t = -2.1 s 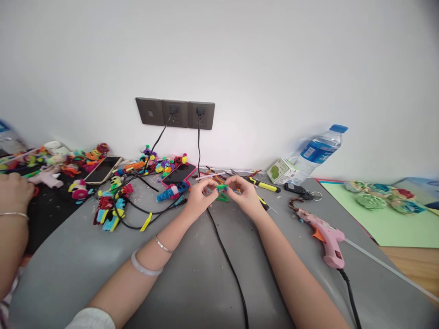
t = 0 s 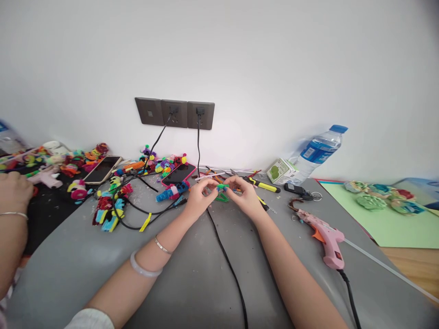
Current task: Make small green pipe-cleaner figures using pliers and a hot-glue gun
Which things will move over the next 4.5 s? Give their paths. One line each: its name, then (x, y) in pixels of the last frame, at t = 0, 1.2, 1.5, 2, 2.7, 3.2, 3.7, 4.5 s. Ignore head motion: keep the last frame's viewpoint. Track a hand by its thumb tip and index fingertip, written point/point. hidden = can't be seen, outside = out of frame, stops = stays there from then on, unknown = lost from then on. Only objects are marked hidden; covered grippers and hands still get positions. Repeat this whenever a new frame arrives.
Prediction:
left hand: (216, 189)/(219, 187) (216, 187)/(218, 187) (217, 187)/(218, 184) (214, 183)/(215, 187) (215, 187)/(214, 188) (213, 183)/(211, 196) (214, 194)/(218, 184) (218, 190)/(220, 185)

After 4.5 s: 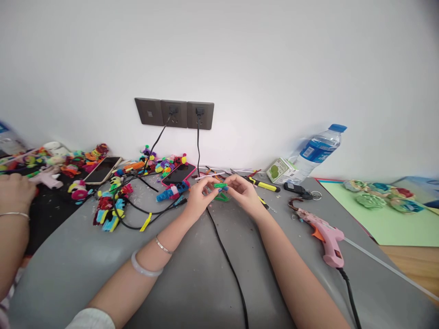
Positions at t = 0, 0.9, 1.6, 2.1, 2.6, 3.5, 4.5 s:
pink hot-glue gun: (327, 232) (327, 232) (327, 232) (327, 232) (326, 233) (272, 198) (255, 205)
right hand: (224, 187)/(225, 185) (225, 186)/(226, 185) (226, 187)/(226, 185) (241, 179)/(238, 174) (322, 238)/(338, 259) (262, 209)/(252, 203) (251, 216)/(243, 218)

